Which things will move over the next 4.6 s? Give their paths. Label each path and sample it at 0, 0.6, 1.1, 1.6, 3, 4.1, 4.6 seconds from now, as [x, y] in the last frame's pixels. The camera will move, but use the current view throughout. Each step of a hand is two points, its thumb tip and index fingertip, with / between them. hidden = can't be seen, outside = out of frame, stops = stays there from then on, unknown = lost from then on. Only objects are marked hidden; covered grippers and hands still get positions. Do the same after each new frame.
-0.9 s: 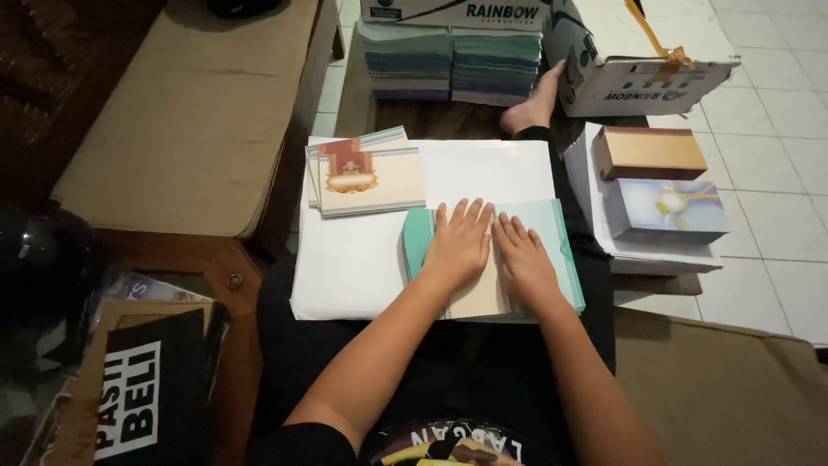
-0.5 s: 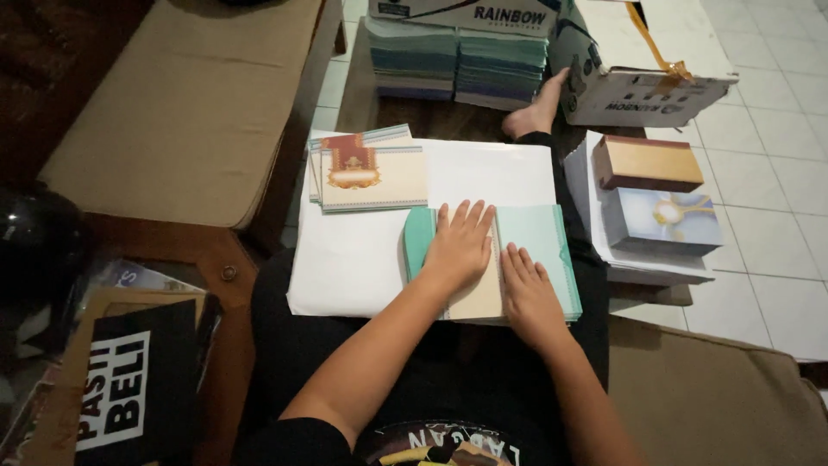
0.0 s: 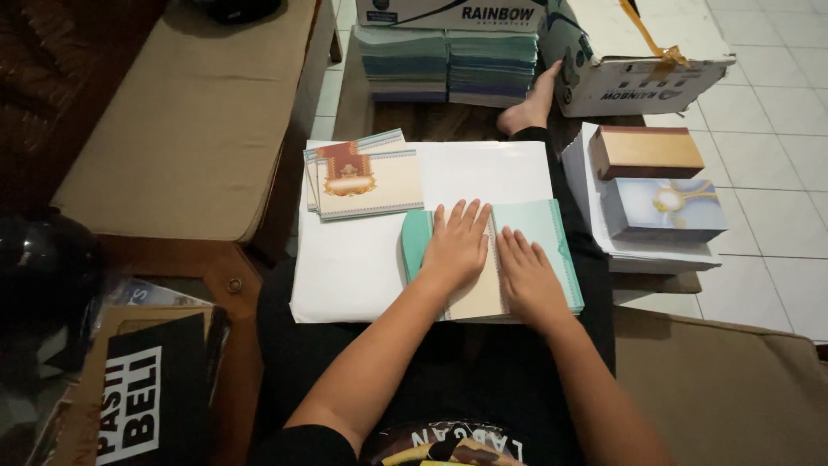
cream and teal folding invitation card: [468, 264] [471, 264] [477, 240] [461, 260] stops
left hand: [485, 236]/[489, 209] [473, 309]/[505, 257] [459, 204]/[453, 201] [456, 243]/[451, 213] [470, 253]/[469, 221] [460, 253]/[469, 228] [484, 257]/[486, 255]
right hand: [503, 275]/[496, 238] [533, 278]/[539, 244] [546, 280]/[550, 244] [510, 287]/[548, 239] [505, 300]/[482, 262] [495, 287]/[501, 251] [506, 283]/[506, 251]

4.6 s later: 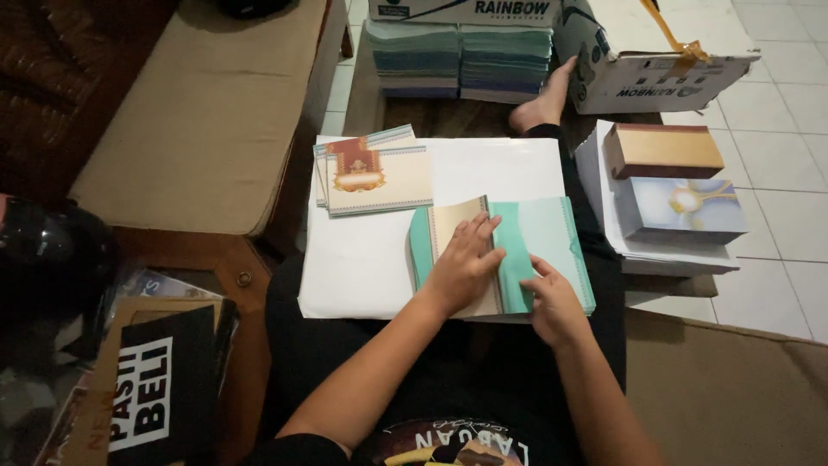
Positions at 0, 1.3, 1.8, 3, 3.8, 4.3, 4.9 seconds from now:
cream and teal folding invitation card: [468, 258] [465, 261] [465, 260] [470, 260] [467, 258] [463, 279] [487, 280]
left hand: [495, 256]/[498, 254] [483, 247]/[483, 215] [488, 241]/[487, 209] [500, 275]/[515, 243] [476, 301]/[498, 264] [464, 363]/[480, 315] [424, 290]/[429, 281]
right hand: [517, 282]/[517, 250] [494, 285]/[494, 250] [493, 253]/[493, 221] [519, 269]/[518, 240] [536, 264]/[523, 239] [537, 265]/[521, 244] [537, 277]/[538, 258]

